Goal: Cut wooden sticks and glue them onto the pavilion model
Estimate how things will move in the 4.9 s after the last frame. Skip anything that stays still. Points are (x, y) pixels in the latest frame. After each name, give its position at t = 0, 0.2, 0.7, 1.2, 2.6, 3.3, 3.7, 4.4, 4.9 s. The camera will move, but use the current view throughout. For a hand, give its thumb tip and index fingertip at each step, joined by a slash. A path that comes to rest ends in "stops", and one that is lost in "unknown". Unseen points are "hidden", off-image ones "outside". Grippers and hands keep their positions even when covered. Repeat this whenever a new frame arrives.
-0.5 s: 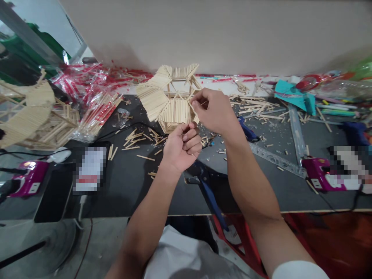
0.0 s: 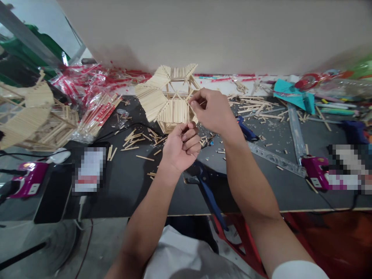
blue ratchet cutter: (206, 183) (206, 183) (206, 183) (206, 183) (206, 183) (206, 183) (206, 183) (207, 183) (206, 171)
thin wooden stick: (189, 114) (189, 113) (188, 113) (193, 128) (188, 152) (186, 156) (186, 153) (185, 149) (188, 147)
left hand: (189, 125)/(189, 127) (189, 124)/(189, 127) (189, 126)/(189, 127) (194, 138)/(193, 143) (189, 162)/(181, 165) (189, 163)/(180, 167) (182, 155)/(181, 165) (178, 154)/(182, 158) (177, 154)/(182, 155)
right hand: (194, 104)/(190, 106) (194, 104)/(190, 106) (193, 104)/(190, 106) (202, 98)/(200, 99) (189, 146)/(187, 151) (190, 148)/(186, 152) (189, 148)/(185, 152) (206, 200)/(217, 168) (211, 180)/(213, 189)

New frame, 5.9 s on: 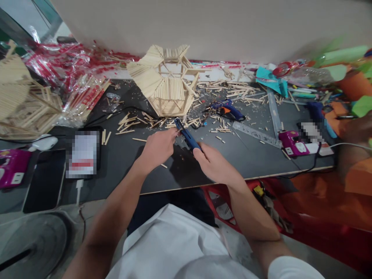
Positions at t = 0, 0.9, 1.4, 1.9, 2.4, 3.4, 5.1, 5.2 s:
blue ratchet cutter: (190, 139) (186, 138) (184, 147) (189, 150) (190, 156) stops
thin wooden stick: (179, 131) (177, 131) (175, 140) (154, 137) (158, 137) (194, 120) (165, 58) (158, 57)
left hand: (172, 137)/(175, 139) (169, 137)/(172, 138) (168, 146)/(171, 147) (153, 143)/(154, 142) (158, 144)/(157, 145) (191, 143)/(187, 123) (174, 87)/(175, 60) (169, 88)/(169, 60)
right hand: (194, 147)/(197, 156) (187, 143)/(192, 157) (186, 155)/(190, 164) (189, 159)/(195, 156) (208, 122)/(205, 122) (200, 116)/(201, 120) (221, 93)/(227, 96) unknown

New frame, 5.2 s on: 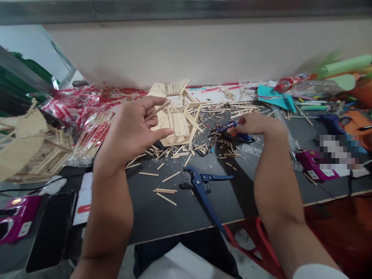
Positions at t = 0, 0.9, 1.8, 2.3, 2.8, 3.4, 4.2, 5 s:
blue hot glue gun with orange trigger: (237, 130) (237, 90) (212, 99) (213, 95) (214, 93) (215, 91) (213, 87) (233, 99)
thin wooden stick: (163, 106) (168, 110) (172, 111) (172, 111) (172, 112) (175, 114) (181, 116) (188, 120)
left hand: (175, 132)/(173, 106) (179, 134)/(175, 109) (183, 133)/(177, 111) (183, 133)/(179, 112) (183, 133)/(180, 113) (183, 135)/(180, 114) (187, 135)/(185, 116) (189, 135)/(188, 116)

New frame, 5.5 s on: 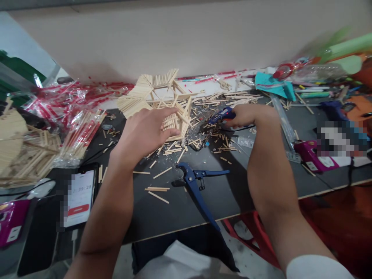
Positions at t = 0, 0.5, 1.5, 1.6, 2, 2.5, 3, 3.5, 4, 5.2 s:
blue hot glue gun with orange trigger: (223, 116) (230, 126) hidden hidden hidden hidden hidden (230, 126) (222, 123) (236, 111)
thin wooden stick: (177, 114) (178, 116) (179, 122) (179, 122) (179, 123) (178, 123) (178, 122) (150, 107) (144, 150) (158, 152)
left hand: (177, 130)/(175, 110) (180, 130)/(176, 111) (175, 131)/(174, 115) (175, 130)/(174, 115) (173, 130)/(175, 117) (174, 130)/(175, 114) (173, 130)/(174, 116) (148, 109)/(145, 122) (151, 155)/(151, 156) (157, 157)/(164, 157)
right hand: (226, 127)/(233, 128) (219, 121)/(230, 120) (186, 129)/(181, 122) (186, 131)/(179, 122) (184, 128)/(177, 125) (183, 129)/(173, 122) (183, 129)/(174, 121) (235, 99)/(231, 93) (216, 127)/(225, 119) (227, 119)/(233, 118)

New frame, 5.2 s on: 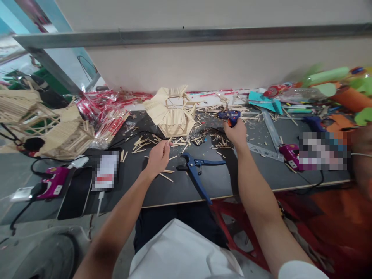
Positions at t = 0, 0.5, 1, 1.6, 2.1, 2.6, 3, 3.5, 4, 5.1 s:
blue hot glue gun with orange trigger: (230, 116) (234, 113) (233, 112) (217, 98) (221, 128) (223, 129) stops
thin wooden stick: (169, 140) (172, 142) (172, 143) (170, 141) (173, 141) (179, 143) (192, 131) (188, 121) (188, 120) (187, 118)
left hand: (168, 143)/(172, 146) (172, 145)/(175, 142) (173, 146)/(173, 150) (169, 146)/(173, 146) (175, 148)/(174, 151) (184, 141)/(185, 147) (195, 122)/(198, 130) (191, 121)/(195, 125) (188, 123)/(194, 124) (187, 125)/(187, 126)
right hand: (224, 122)/(229, 122) (227, 118)/(230, 116) (226, 120)/(229, 114) (213, 108)/(215, 104) (220, 131)/(224, 128) (202, 108)/(201, 107) (187, 112)/(189, 112) stops

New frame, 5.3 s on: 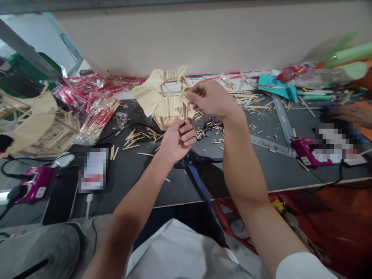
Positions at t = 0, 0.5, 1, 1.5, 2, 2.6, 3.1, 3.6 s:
blue ratchet cutter: (194, 167) (194, 167) (194, 167) (194, 167) (194, 167) (195, 163) (185, 160) (182, 157)
thin wooden stick: (187, 113) (178, 134) (175, 138) (177, 137) (179, 136) (177, 141) (170, 139) (174, 145)
left hand: (188, 121)/(186, 123) (176, 140)/(176, 145) (178, 139)/(175, 146) (175, 142)/(178, 143) (169, 140)/(175, 139) (170, 144)/(175, 141) (165, 145)/(169, 150) (169, 150)/(171, 157)
right hand: (184, 96)/(189, 99) (173, 134)/(175, 133) (173, 136)/(174, 141) (178, 132)/(179, 136) (188, 133)/(185, 132) (203, 174)/(205, 160) (190, 168)/(193, 177) (189, 165)/(190, 174)

